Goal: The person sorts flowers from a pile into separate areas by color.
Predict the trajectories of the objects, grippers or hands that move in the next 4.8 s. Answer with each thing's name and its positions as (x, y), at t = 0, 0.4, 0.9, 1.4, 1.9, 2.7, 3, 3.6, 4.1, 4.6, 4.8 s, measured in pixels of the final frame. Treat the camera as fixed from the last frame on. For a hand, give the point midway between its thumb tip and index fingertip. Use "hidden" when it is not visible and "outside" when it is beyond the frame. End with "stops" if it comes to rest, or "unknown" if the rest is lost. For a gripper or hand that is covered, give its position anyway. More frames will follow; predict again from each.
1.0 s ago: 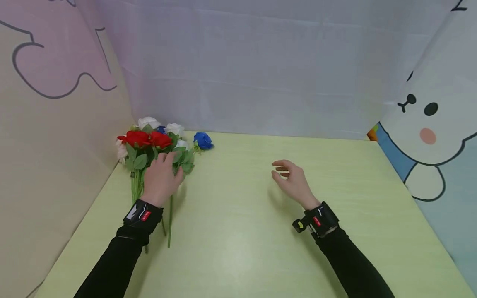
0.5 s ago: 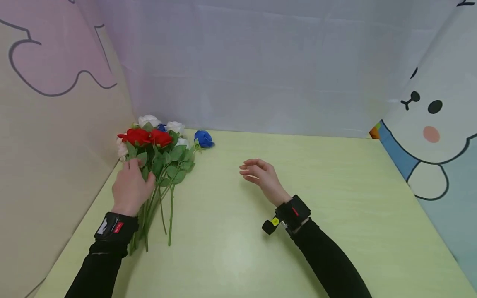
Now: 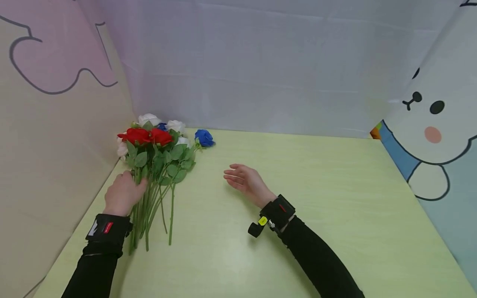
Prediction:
red rose: (139, 157) (139, 157) (140, 156) (141, 159) (140, 157) (162, 141) (197, 144) (237, 149) (249, 153) (251, 156) (256, 157)
left hand: (136, 179) (133, 185) (140, 190) (140, 183) (146, 186) (172, 161) (202, 160) (240, 162) (251, 165) stops
right hand: (231, 168) (226, 171) (225, 173) (224, 175) (221, 177) (232, 177) (240, 181) (242, 187) (243, 189) (252, 189) (257, 189)

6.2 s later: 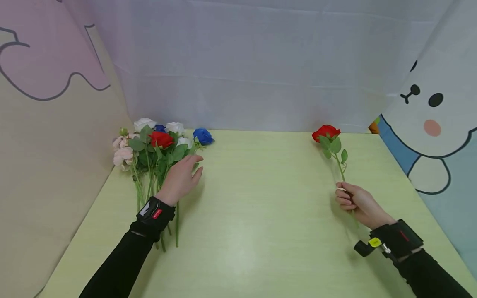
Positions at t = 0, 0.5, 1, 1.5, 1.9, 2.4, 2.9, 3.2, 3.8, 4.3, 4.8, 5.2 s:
red rose: (338, 160) (352, 161) (349, 162) (359, 162) stops
left hand: (202, 164) (202, 166) (203, 166) (202, 168) (200, 168) (196, 169) (193, 171) (183, 171) (169, 178) (160, 190) stops
right hand: (338, 184) (352, 183) (352, 192) (365, 193) (368, 192) (348, 179) (302, 170) (276, 168) (246, 170) (234, 177) (231, 178) (229, 179)

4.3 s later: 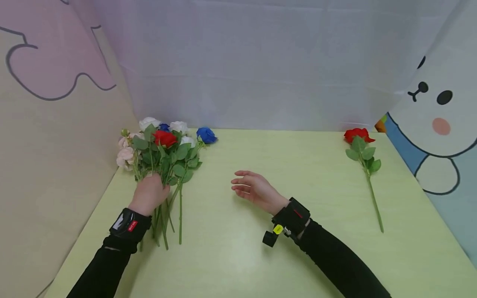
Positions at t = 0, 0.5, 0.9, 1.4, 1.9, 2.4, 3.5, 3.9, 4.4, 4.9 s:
red rose: (164, 159) (164, 160) (165, 161) (165, 159) (162, 153) (182, 149) (236, 151) (240, 153) (242, 158) (257, 159)
left hand: (164, 188) (165, 190) (164, 189) (164, 182) (164, 172) (185, 162) (237, 162) (243, 164) (244, 165) (234, 165)
right hand: (236, 176) (233, 177) (231, 177) (231, 179) (233, 179) (239, 180) (239, 180) (239, 181) (245, 183) (261, 183)

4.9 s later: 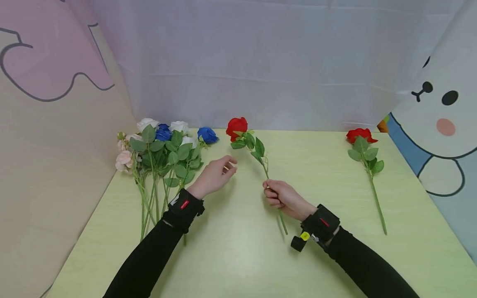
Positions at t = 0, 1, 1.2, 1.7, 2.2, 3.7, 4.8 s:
red rose: (261, 161) (331, 152) (344, 152) (361, 155) (362, 158) stops
left hand: (236, 166) (219, 168) (219, 168) (220, 168) (220, 169) (221, 172) (201, 168)
right hand: (265, 185) (331, 174) (345, 171) (363, 171) (366, 173) (372, 181) (337, 165)

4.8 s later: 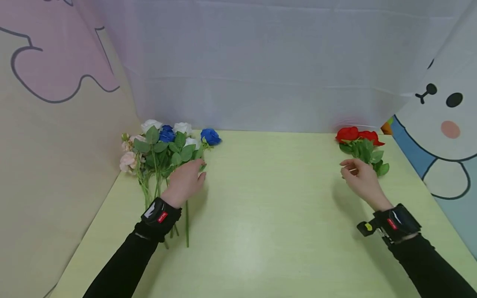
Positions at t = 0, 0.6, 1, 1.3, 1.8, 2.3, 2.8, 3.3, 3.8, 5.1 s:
blue rose: (199, 156) (199, 156) (199, 156) (199, 156) (199, 156) (200, 163) (200, 164) (203, 162) (210, 164) (260, 143)
left hand: (204, 169) (183, 175) (183, 184) (185, 191) (187, 195) (187, 194) (181, 199) (187, 196) (205, 192) (256, 179)
right hand: (341, 166) (290, 173) (274, 175) (262, 179) (254, 184) (252, 185) (252, 186) (253, 185) (257, 180) (271, 163)

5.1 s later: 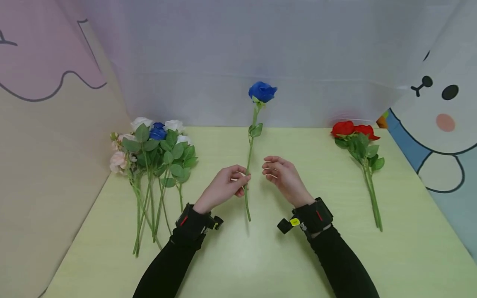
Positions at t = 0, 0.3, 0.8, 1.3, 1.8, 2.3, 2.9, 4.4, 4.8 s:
blue rose: (252, 142) (258, 142) (265, 148) (268, 150) (278, 146) (300, 147) (320, 151) (326, 164) (324, 165)
left hand: (250, 178) (254, 181) (260, 188) (263, 191) (257, 184) (241, 173) (237, 171) stops
right hand: (265, 161) (264, 160) (262, 162) (262, 164) (271, 161) (295, 162) (317, 161) (331, 177) (330, 177)

